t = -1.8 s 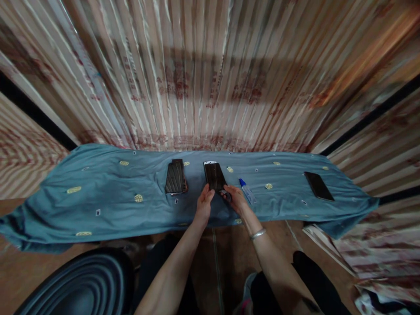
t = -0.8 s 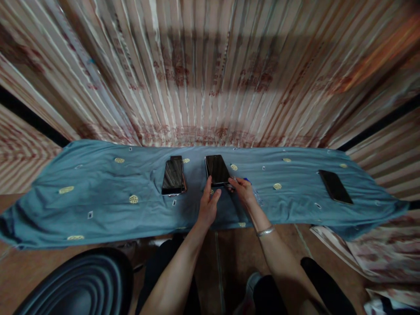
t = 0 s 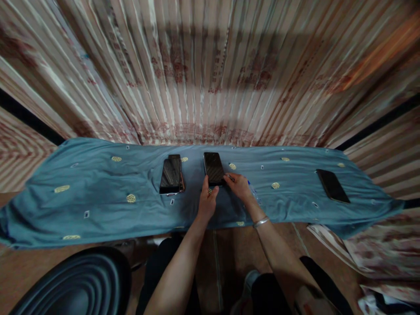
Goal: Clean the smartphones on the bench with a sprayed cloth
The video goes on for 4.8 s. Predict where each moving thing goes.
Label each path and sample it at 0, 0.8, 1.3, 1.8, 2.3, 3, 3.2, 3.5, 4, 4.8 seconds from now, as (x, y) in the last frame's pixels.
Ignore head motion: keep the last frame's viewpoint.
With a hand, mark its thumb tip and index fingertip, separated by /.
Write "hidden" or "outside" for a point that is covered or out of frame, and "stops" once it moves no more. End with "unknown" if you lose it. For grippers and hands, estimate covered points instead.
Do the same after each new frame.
black smartphone: (171, 174) (171, 174) (171, 174) (171, 174) (171, 174) (169, 177) (172, 180) (196, 212) (198, 307) outside
small grey cleaning cloth: hidden hidden hidden (203, 211) (214, 238) (220, 272) (216, 265) (222, 239) (223, 310) (221, 290)
left hand: (216, 186)/(208, 175) (214, 186)/(206, 176) (212, 191)/(203, 179) (175, 197)/(169, 187) (163, 189)/(159, 188) (162, 190)/(158, 188) (163, 194)/(158, 190) (183, 234)/(180, 225) (179, 296)/(200, 303) outside/(197, 302)
right hand: (224, 176)/(224, 180) (220, 173)/(224, 180) (232, 181)/(227, 183) (207, 202)/(201, 200) (217, 222)/(208, 224) (220, 264)/(212, 256) (218, 256)/(209, 247) (225, 226)/(220, 221) (214, 293)/(212, 273) (221, 300)/(217, 254)

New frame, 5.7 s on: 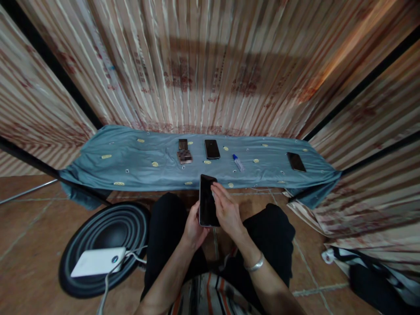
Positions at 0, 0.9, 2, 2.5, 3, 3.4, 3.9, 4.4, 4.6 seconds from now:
black smartphone: (208, 200) (199, 168) (201, 162) stops
small grey cleaning cloth: (213, 186) (214, 168) (220, 171) (214, 172) (214, 169) (209, 168) (213, 168) stops
clear spray bottle with blue cap: (238, 163) (238, 163) (238, 163) (238, 163) (237, 161) (239, 164) (238, 173) (232, 175) (230, 172)
left hand: (201, 201)/(207, 202) (199, 165)/(202, 165) (220, 180)/(217, 162) (210, 164)/(210, 170) (213, 164)/(210, 165) (208, 164)/(205, 166) (212, 164)/(211, 164) (219, 167)/(218, 165) (217, 171)/(216, 167)
right hand: (214, 195)/(208, 185) (215, 161)/(214, 160) (220, 164)/(219, 163) (217, 170)/(216, 166) (234, 155)/(233, 152) (234, 161)/(233, 159) (234, 162)/(228, 164) (226, 168)/(225, 159) (225, 172)/(223, 160)

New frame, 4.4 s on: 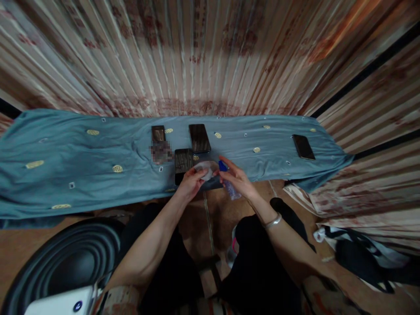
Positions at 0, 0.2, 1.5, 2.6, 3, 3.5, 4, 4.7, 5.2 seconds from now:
black smartphone: (184, 164) (184, 164) (184, 164) (184, 164) (184, 164) (185, 168) (186, 170) (196, 166) (200, 175)
small grey cleaning cloth: (206, 170) (204, 172) (204, 177) (201, 181) (209, 164) (199, 165) (195, 176) (192, 166) (193, 165)
clear spray bottle with blue cap: (228, 179) (225, 176) (222, 179) (232, 154) stops
left hand: (209, 170)/(208, 165) (207, 175)/(206, 168) (193, 165)/(207, 166) (191, 168)/(201, 168) (174, 169)/(170, 164) (176, 167)/(173, 167) (183, 167)/(185, 168) (179, 163)/(197, 160) (184, 165)/(198, 161)
right hand: (219, 173)/(217, 157) (217, 177)/(214, 160) (217, 179)/(210, 166) (206, 168)/(199, 172) (213, 156)/(211, 158) (201, 158)/(198, 161) (197, 168)/(193, 171) (182, 189)/(184, 164) (193, 179)/(188, 164)

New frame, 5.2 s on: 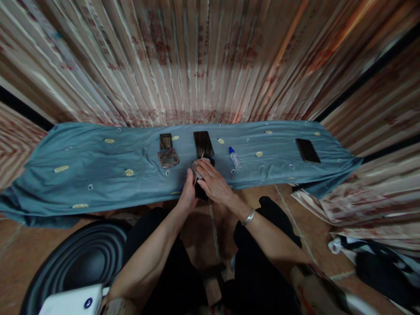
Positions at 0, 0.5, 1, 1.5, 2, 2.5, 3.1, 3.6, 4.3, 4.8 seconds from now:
black smartphone: (204, 178) (201, 169) (201, 172) (202, 175) (201, 175) (202, 174) (190, 166) (190, 166) (193, 165) (197, 165)
small grey cleaning cloth: (197, 168) (194, 175) (204, 161) (209, 160) (205, 158) (209, 156) (198, 178) (196, 184) (190, 182) (190, 177)
right hand: (197, 181)/(193, 167) (191, 192)/(184, 178) (205, 168)/(202, 154) (204, 169)/(209, 153) (198, 172)/(205, 152) (212, 158)/(209, 151) (202, 178)/(198, 169) (200, 187)/(197, 179) (195, 186)/(186, 173) (197, 186)/(185, 177)

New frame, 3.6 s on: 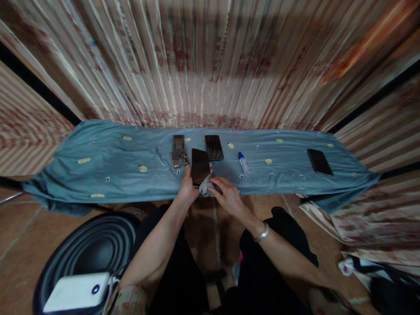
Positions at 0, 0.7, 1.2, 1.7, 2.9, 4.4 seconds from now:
black smartphone: (200, 167) (204, 166) (208, 166) hidden (207, 173) (221, 195)
small grey cleaning cloth: (205, 185) (201, 182) (201, 177) (212, 161) (215, 170) (224, 174)
right hand: (209, 188)/(207, 180) (205, 186)/(197, 173) (206, 187)/(196, 177) (218, 169)/(211, 155) (215, 171)/(211, 164) (225, 183)/(221, 168)

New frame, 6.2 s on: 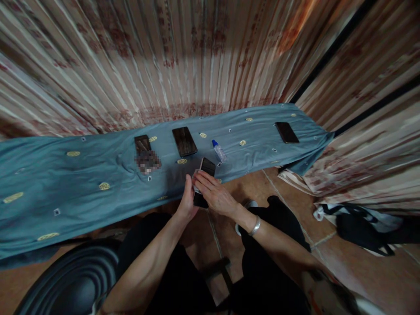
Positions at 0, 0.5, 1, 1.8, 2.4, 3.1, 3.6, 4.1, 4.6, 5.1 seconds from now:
black smartphone: (204, 182) (210, 188) (199, 179) (175, 171) (186, 172) (192, 189) (194, 185) (191, 183) (179, 174) (173, 172)
small grey cleaning cloth: (196, 180) (216, 166) (209, 166) (192, 198) (180, 186) (189, 168) (203, 164) (186, 176) (173, 194) (195, 179)
left hand: (190, 173)/(206, 174) (203, 179)/(211, 176) (195, 174)/(199, 171) (160, 166)/(175, 162) (165, 172)/(187, 165) (185, 177)/(195, 169) (190, 179)/(196, 171) (178, 176)/(193, 169) (164, 173)/(181, 165) (161, 170)/(175, 162)
right hand: (203, 191)/(190, 181) (218, 170)/(211, 159) (208, 166)/(205, 157) (195, 195)/(186, 189) (189, 193)/(177, 180) (196, 175)/(186, 163) (205, 168)/(200, 156) (192, 184)/(184, 168) (186, 201)/(168, 190) (195, 183)/(189, 175)

